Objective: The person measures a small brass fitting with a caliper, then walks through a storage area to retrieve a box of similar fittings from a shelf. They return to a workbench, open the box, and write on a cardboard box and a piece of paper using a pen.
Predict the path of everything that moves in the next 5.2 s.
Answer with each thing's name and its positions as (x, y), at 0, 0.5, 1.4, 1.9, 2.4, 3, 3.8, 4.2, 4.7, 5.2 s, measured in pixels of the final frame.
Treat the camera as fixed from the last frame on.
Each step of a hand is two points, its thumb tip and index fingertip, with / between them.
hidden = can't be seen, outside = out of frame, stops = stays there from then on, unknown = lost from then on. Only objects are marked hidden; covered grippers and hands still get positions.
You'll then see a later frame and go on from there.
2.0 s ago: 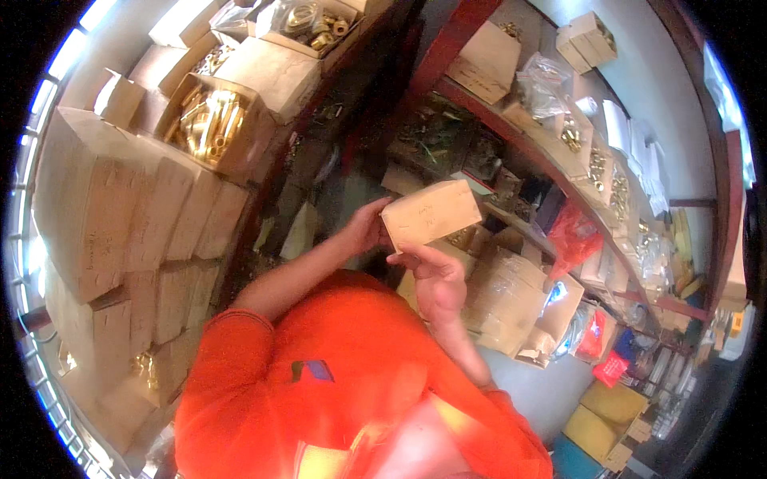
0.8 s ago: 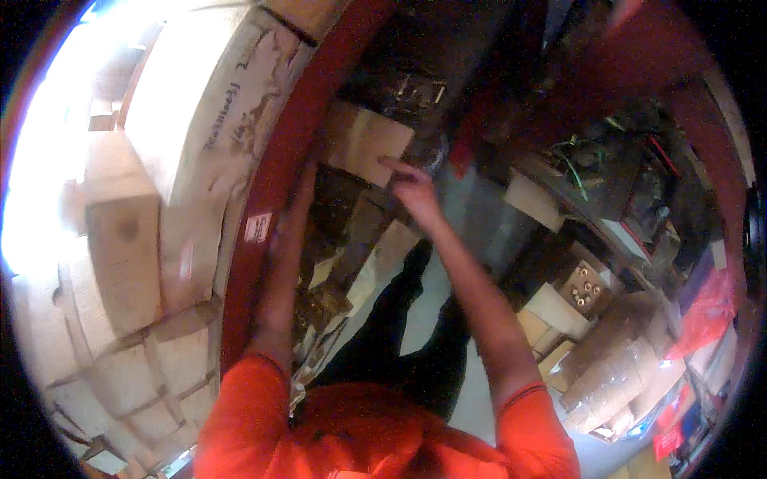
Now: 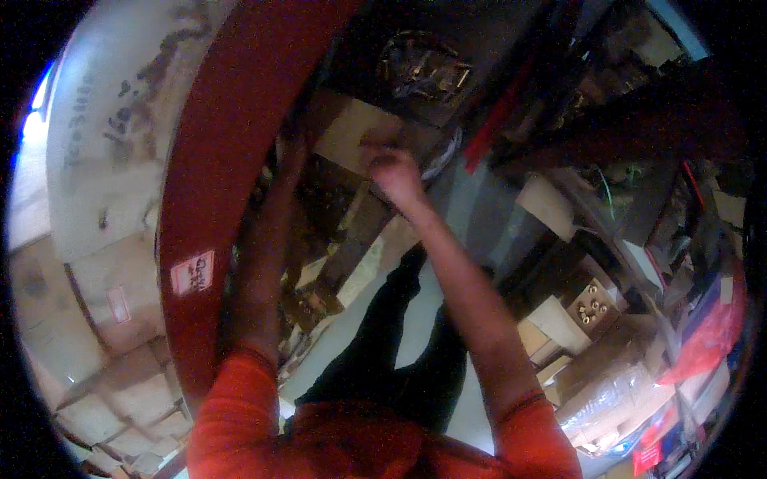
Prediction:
small closed cardboard box: (354, 134) (385, 126) (374, 144) (373, 146) (364, 153) (366, 138) (366, 138) (366, 138) (366, 138) hidden
open cardboard box with a few brass fittings: (592, 308) (592, 308) (592, 308) (592, 308) (592, 308) (592, 308) (583, 306) (571, 312) (551, 239) (520, 193)
left hand: (315, 123)/(303, 116) (324, 128)/(313, 122) (353, 114)/(346, 106) (358, 124)/(358, 111) (341, 138)/(330, 131) (555, 281)/(547, 278) (562, 273)/(566, 271) (550, 278)/(553, 280) (535, 201)/(535, 210) (452, 164)/(458, 162)
right hand: (369, 169)/(365, 153) (396, 165)/(399, 144) (399, 161)/(398, 139) (399, 157)/(395, 149) (461, 264)/(464, 242) (609, 325)/(604, 316) (604, 328)/(601, 317) (581, 323)/(581, 318) (569, 254)/(566, 246) (532, 196)/(527, 188)

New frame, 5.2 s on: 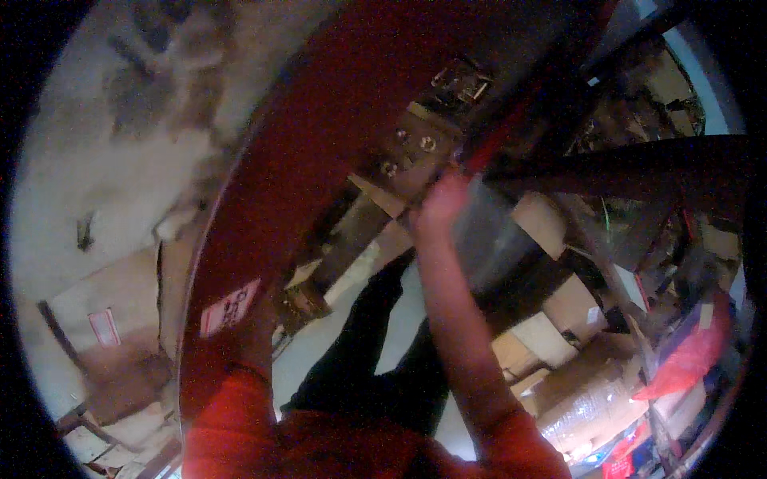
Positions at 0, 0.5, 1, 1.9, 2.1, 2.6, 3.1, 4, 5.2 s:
open cardboard box with a few brass fittings: (407, 156) (361, 139) (377, 154) (405, 170) (410, 158) hidden hidden hidden hidden
left hand: (269, 125)/(295, 122) (244, 150)/(264, 136) (303, 145)/(311, 128) (339, 184)/(346, 169) (412, 337)/(415, 329) (373, 389)/(373, 377) (359, 453)/(361, 452) (389, 464)/(392, 457) (416, 458)/(417, 454)
right hand: (444, 161)/(437, 150) (414, 166)/(421, 144) (408, 141)/(407, 107) (427, 137)/(430, 115) (446, 158)/(446, 132) (446, 384)/(441, 372) (395, 349)/(402, 338) (341, 283)/(340, 273) unknown

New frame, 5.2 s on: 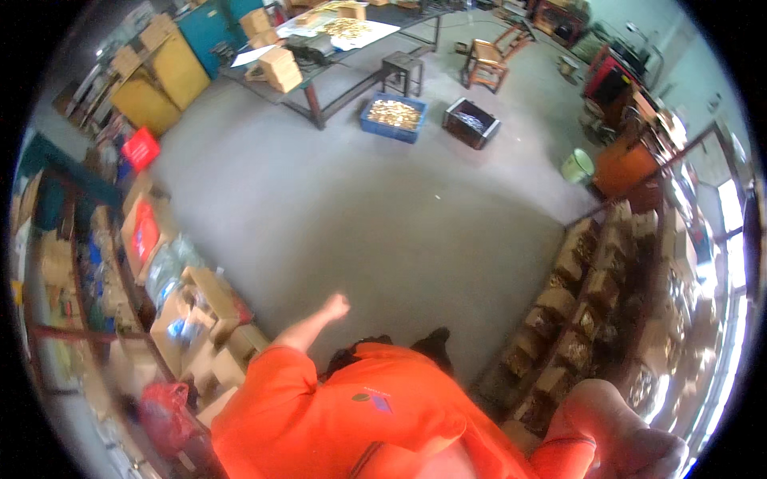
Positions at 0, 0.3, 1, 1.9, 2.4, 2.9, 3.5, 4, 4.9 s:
left hand: (346, 309)/(347, 309) (343, 329)/(345, 329) (359, 300)/(360, 303) (335, 298)/(343, 302) (281, 257)/(285, 258) (216, 225)/(220, 226) (173, 194)/(177, 198) (170, 124)/(172, 125) (199, 60)/(201, 62)

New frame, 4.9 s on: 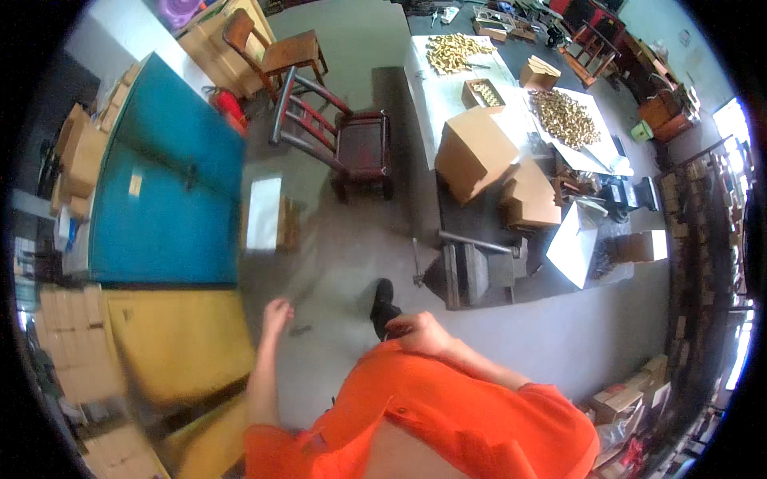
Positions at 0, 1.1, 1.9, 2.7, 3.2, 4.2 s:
dark grey pen: hidden (479, 63) (479, 63) (478, 55) (413, 129) (462, 99)
dark grey pen cap: hidden hidden hidden hidden (417, 123) (447, 95)
left hand: (288, 310)/(289, 307) (392, 104)/(395, 106) (464, 61)/(463, 60) (469, 59)/(466, 60) (419, 116)/(418, 122) (446, 89)/(448, 97)
right hand: (402, 340)/(391, 324) (384, 230)/(383, 226) (382, 187)/(381, 184) (398, 167)/(402, 168) (401, 119)/(416, 123) (435, 98)/(466, 89)

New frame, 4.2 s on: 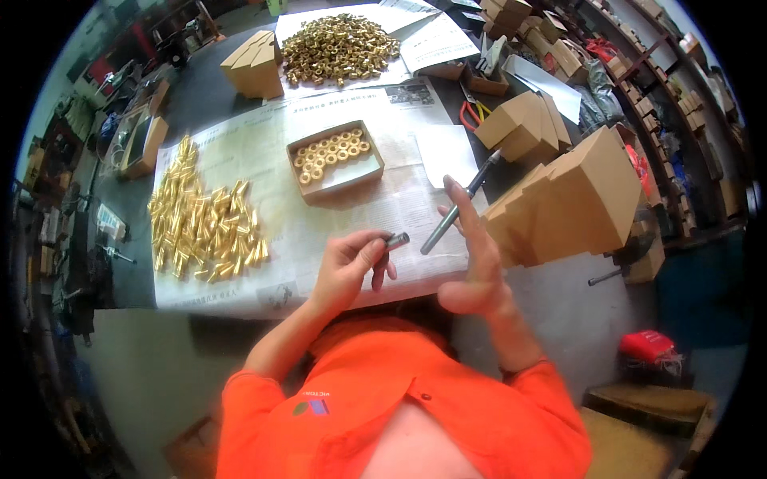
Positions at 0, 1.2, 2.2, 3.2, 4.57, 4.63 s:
dark grey pen: (460, 202) (470, 219) (478, 315) (640, 205) hidden hidden
dark grey pen cap: (397, 241) (405, 249) hidden (638, 233) hidden hidden
left hand: (380, 242)/(395, 238) (385, 247)/(408, 251) (453, 328)/(474, 295) (552, 138)/(563, 161) (508, 186)/(515, 187) (509, 187)/(514, 186)
right hand: (452, 272)/(456, 185) (432, 288)/(472, 201) (465, 317)/(479, 303) (633, 202)/(639, 193) (576, 234)/(582, 225) (583, 237)/(582, 223)

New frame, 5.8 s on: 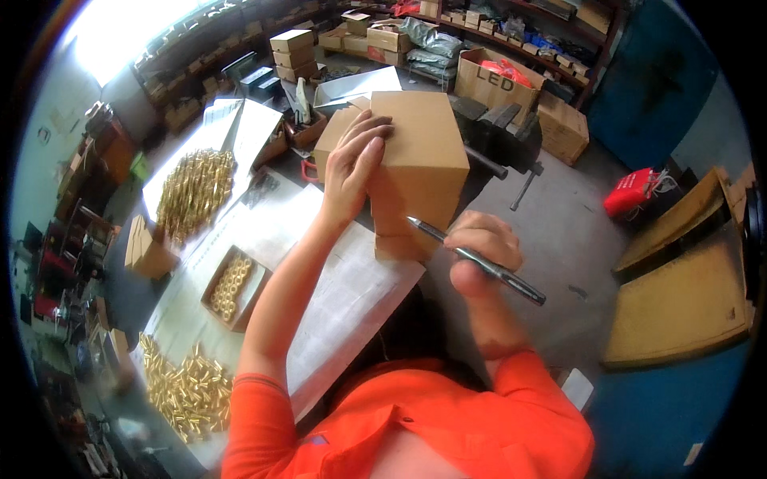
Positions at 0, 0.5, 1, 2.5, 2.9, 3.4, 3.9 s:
dark grey pen: (475, 259) (440, 232) (436, 230) (450, 230) (455, 230) (459, 230) (467, 230)
dark grey pen cap: (527, 290) (473, 274) (461, 274) (479, 273) (486, 274) (490, 273) (501, 271)
right hand: (467, 275)/(448, 232) (417, 237)/(418, 213) (415, 237)/(414, 206) (428, 219)/(428, 203) (436, 223)/(435, 204) (438, 224)/(437, 204) (445, 222)/(442, 205)

